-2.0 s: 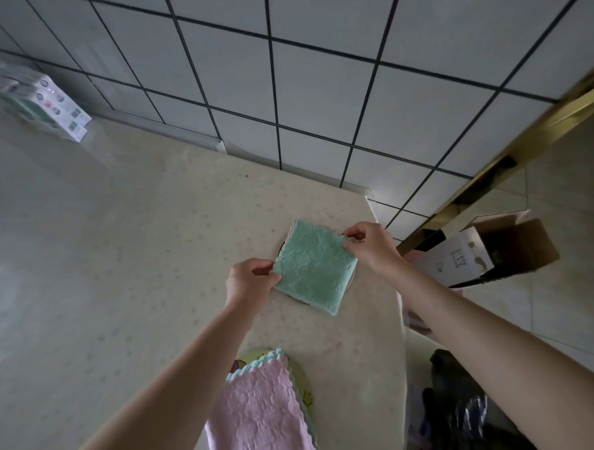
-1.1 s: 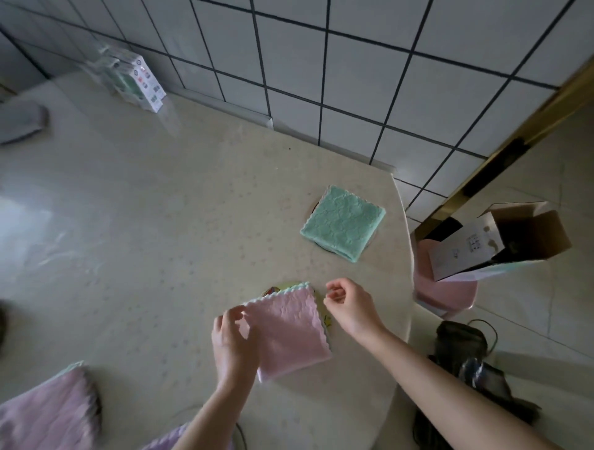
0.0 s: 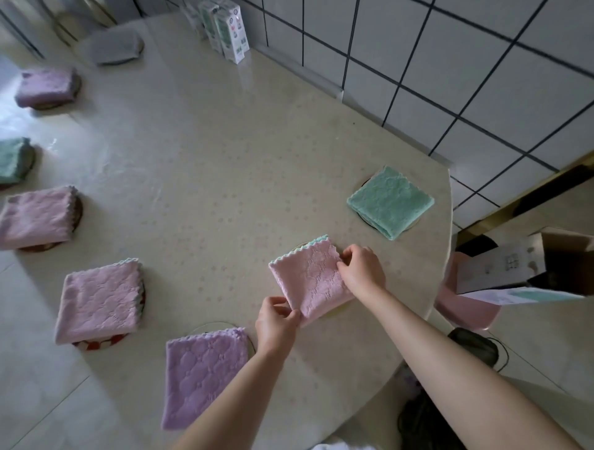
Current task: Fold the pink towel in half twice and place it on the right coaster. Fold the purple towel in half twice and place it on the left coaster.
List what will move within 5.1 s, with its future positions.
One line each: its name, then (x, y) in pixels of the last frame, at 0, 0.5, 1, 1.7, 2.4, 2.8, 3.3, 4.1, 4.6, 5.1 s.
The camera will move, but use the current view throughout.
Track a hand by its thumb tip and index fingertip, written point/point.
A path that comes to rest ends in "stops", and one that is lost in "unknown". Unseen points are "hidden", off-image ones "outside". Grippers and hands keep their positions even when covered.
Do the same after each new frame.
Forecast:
folded purple towel: (202, 373) (202, 373) (186, 386) (196, 380) (211, 371) (215, 371) (233, 376) stops
folded pink towel: (100, 301) (100, 301) (100, 301) (100, 301) (100, 301) (100, 301) (100, 301) (95, 298) (86, 296) (87, 303)
left hand: (296, 312)/(289, 304) (218, 342)/(219, 332) (176, 401)/(166, 384) (172, 367)/(174, 351) (178, 355)/(182, 346) (176, 353)/(179, 347) (114, 320)/(119, 315) (52, 315)/(44, 321) (74, 309)/(69, 313) (75, 286)/(83, 285)
right hand: (341, 262)/(344, 257) (301, 326)/(298, 311) (239, 373)/(256, 365) (230, 391)/(231, 391) (230, 406)/(235, 401) (236, 413)/(263, 394) (179, 341)/(196, 321) (127, 307)/(150, 303) (126, 301)/(116, 311) (108, 330)/(118, 330)

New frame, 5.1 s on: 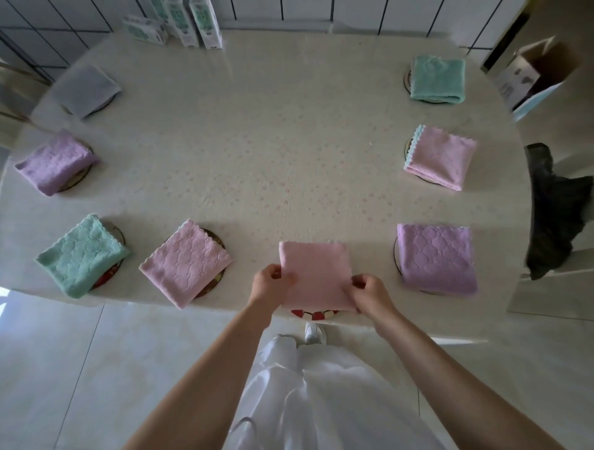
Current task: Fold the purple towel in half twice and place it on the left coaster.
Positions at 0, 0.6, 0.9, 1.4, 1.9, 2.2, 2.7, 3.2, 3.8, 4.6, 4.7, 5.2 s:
left hand: (290, 275)/(291, 273) (277, 291)/(271, 286) (238, 291)/(238, 284) (167, 294)/(159, 293) (169, 306)/(170, 301) (173, 292)/(175, 295) (153, 274)/(156, 271) (154, 273)/(149, 269) (78, 274)/(76, 268) (64, 282)/(63, 279) (62, 282)/(63, 279) (46, 262)/(50, 254)
right hand: (344, 284)/(345, 283) (348, 293)/(349, 291) (312, 260)/(313, 250) (215, 252)/(219, 242) (199, 239)/(204, 243) (192, 238)/(198, 236) (209, 252)/(208, 256) (208, 262)/(224, 248) (142, 233)/(147, 222) (90, 248)/(114, 228) (91, 242)/(115, 228) (94, 249)/(102, 248)

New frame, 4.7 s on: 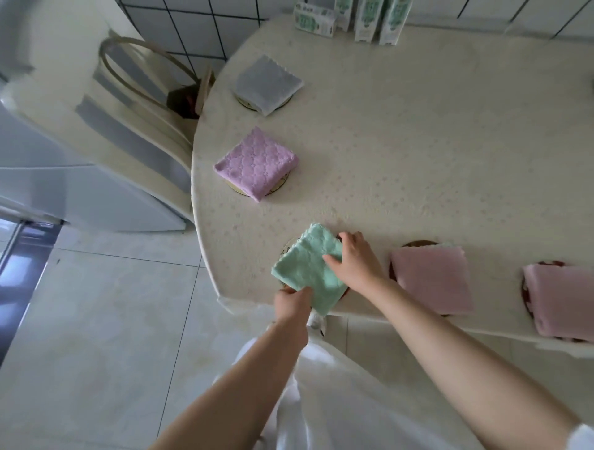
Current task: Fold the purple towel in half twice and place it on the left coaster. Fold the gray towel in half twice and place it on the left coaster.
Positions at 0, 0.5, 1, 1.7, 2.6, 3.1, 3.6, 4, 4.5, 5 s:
folded green towel: (311, 265) (313, 266) (312, 272) (318, 280) (318, 280) (318, 280) (318, 280) (318, 280) (318, 280) hidden
left hand: (308, 297)/(311, 294) (286, 275)/(283, 266) (282, 269)/(275, 263) (242, 208)/(240, 203) (244, 181)/(243, 181) (234, 169)/(234, 166) (230, 157)/(229, 143) (229, 162)/(223, 160) (238, 105)/(238, 101) (255, 101)/(253, 99)
right hand: (326, 254)/(341, 239) (338, 263)/(341, 261) (339, 273)/(348, 270) (302, 185)/(307, 179) (275, 150)/(289, 150) (280, 164)/(286, 167) (277, 175)/(282, 175) (277, 174)/(286, 179) (293, 104)/(297, 102) (286, 74)/(288, 77)

